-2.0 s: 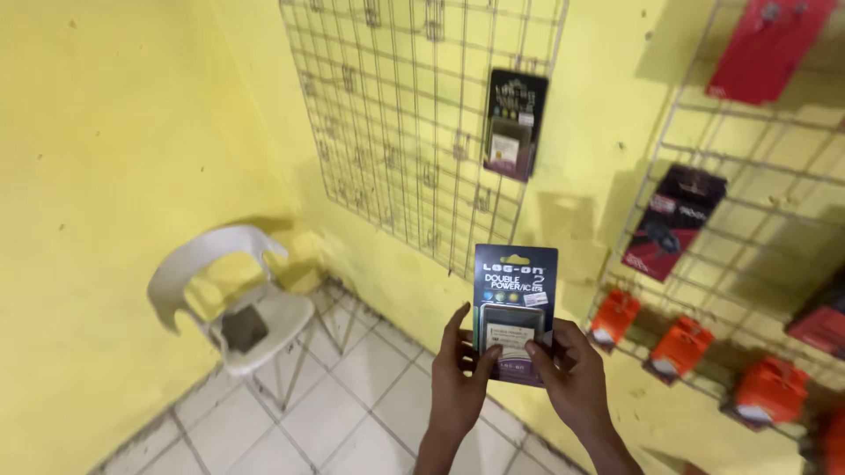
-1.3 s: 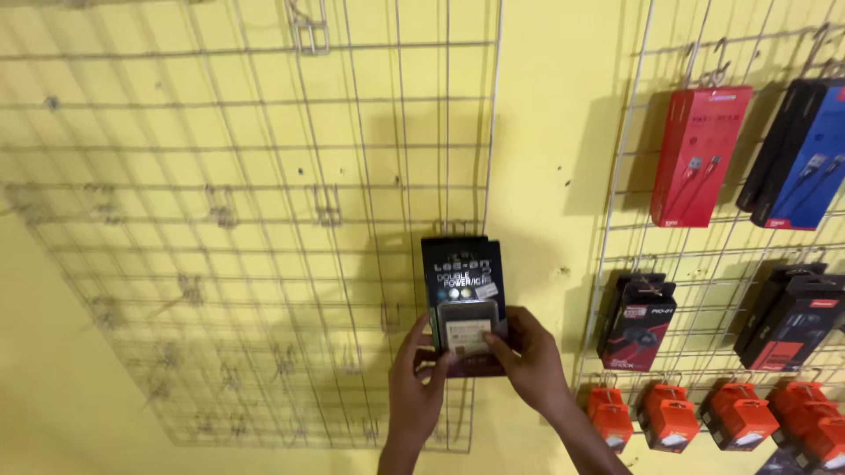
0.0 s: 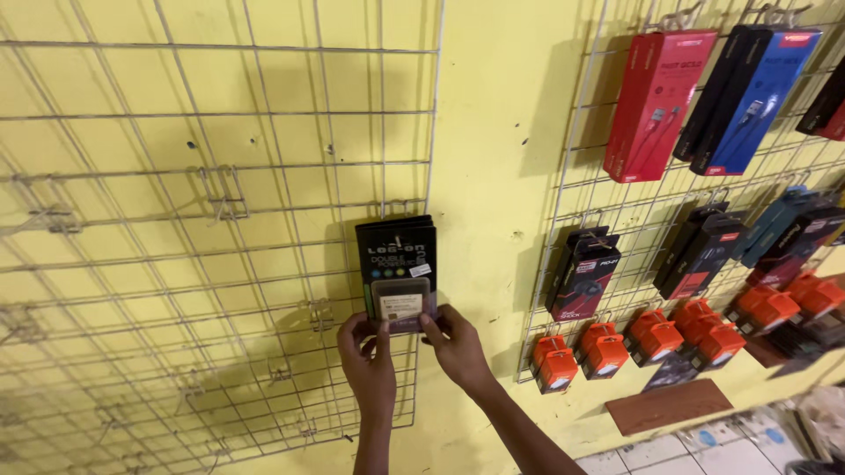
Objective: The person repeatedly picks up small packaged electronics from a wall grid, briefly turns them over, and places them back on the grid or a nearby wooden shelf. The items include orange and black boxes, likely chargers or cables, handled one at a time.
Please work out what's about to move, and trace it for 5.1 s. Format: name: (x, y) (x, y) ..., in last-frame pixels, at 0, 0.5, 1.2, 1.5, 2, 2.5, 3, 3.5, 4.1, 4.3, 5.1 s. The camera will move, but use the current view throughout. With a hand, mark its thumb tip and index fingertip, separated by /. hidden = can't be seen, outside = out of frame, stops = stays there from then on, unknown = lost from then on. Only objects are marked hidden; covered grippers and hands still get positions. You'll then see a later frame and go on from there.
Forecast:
black Log-On battery pack: hidden hidden hidden hidden (791, 330) (806, 315) outside outside outside outside (362, 257)
left hand: (384, 325)/(366, 316) (538, 467)/(533, 460) (806, 442)/(794, 422) (844, 374)/(812, 340) (786, 343)/(761, 328) (816, 344)/(803, 348) outside outside outside outside (348, 290)/(351, 285)
right hand: (425, 317)/(428, 321) outside outside outside (823, 322)/(807, 328) (824, 321)/(817, 327) outside outside outside outside (385, 277)/(385, 271)

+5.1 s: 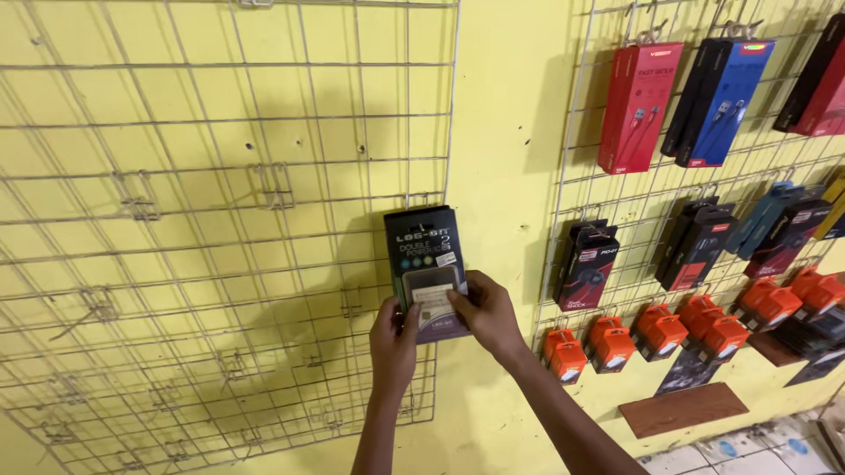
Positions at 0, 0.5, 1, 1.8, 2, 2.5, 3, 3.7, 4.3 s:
blue and white ASUS battery pack: hidden hidden hidden (807, 325) (807, 325) (807, 325) (816, 333) (799, 343) (762, 362)
left hand: (418, 305)/(418, 301) (421, 356)/(400, 351) (562, 474)/(566, 470) outside outside outside/(820, 307) (827, 345)/(798, 313) outside/(843, 320) (780, 350)/(768, 326)
right hand: (451, 293)/(449, 288) (481, 340)/(484, 328) outside outside outside outside outside/(842, 347) (842, 341)/(833, 338) (827, 314)/(821, 305)

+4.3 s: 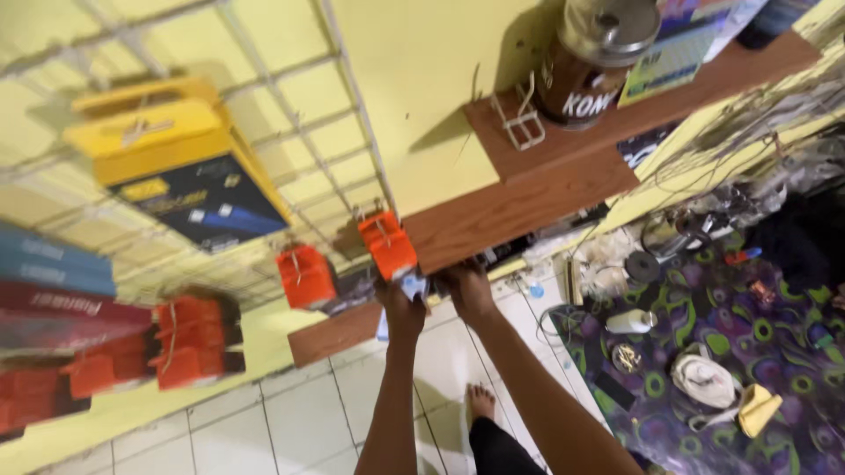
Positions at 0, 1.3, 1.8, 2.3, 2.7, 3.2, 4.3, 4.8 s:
blue and white ASUS battery pack: (403, 298) (298, 464) outside outside outside outside outside outside
left hand: (414, 289)/(401, 266) outside outside outside outside outside outside outside
right hand: (446, 261)/(444, 247) outside outside outside outside outside outside outside

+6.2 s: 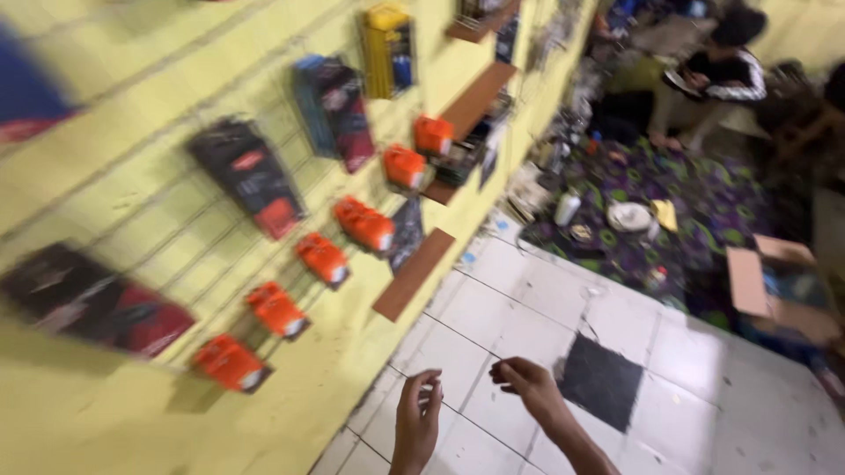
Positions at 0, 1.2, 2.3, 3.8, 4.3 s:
black Log-On battery pack: hidden (413, 169) (425, 177) outside outside
left hand: (437, 389)/(437, 377) (408, 175)/(411, 179) (421, 206)/(425, 208) outside outside
right hand: (503, 369)/(493, 372) (473, 183)/(469, 191) (447, 159)/(438, 163) outside outside

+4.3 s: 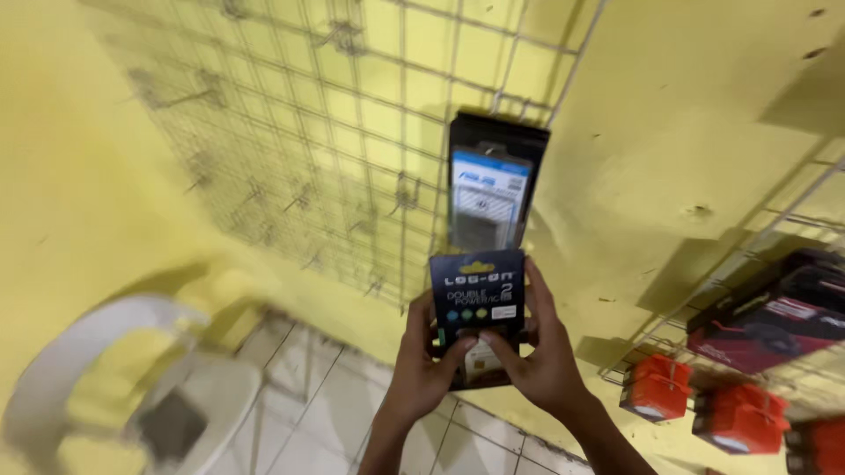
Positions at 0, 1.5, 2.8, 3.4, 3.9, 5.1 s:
black Log-On battery pack: (478, 317) (528, 235) stops
left hand: (469, 341)/(444, 290) (521, 307)/(503, 288) outside outside outside outside
right hand: (485, 338)/(529, 262) (548, 309)/(616, 280) outside outside outside outside

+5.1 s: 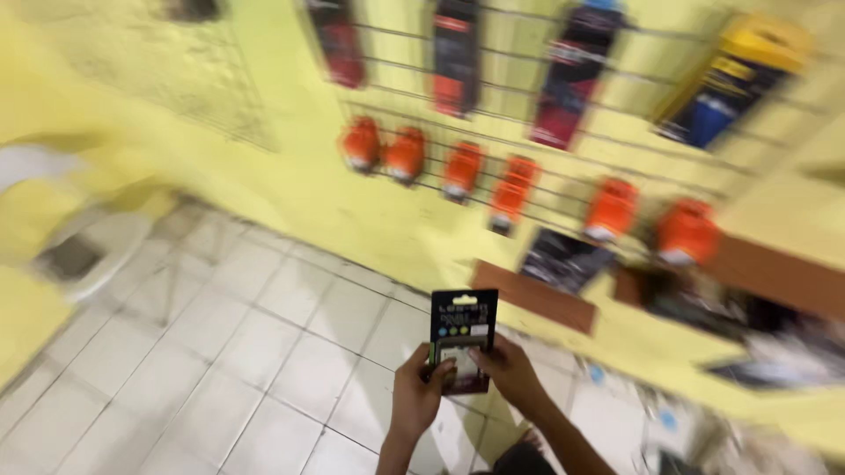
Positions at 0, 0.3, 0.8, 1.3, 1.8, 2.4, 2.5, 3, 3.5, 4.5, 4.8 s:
black Log-On battery pack: (462, 340) (327, 353) (219, 289) (159, 125) outside outside outside outside hidden hidden hidden
left hand: (449, 365)/(447, 352) (309, 381)/(305, 377) (199, 304)/(183, 294) (104, 126)/(102, 109) outside outside outside (218, 181)/(230, 169) (353, 339)/(372, 338) (599, 334)/(633, 297) (626, 316)/(661, 276)
right hand: (470, 354)/(468, 346) (337, 361)/(338, 355) (218, 293)/(219, 287) (144, 126)/(152, 119) outside outside outside (260, 230)/(293, 226) (363, 428)/(399, 434) (617, 414)/(635, 420) (651, 373)/(663, 375)

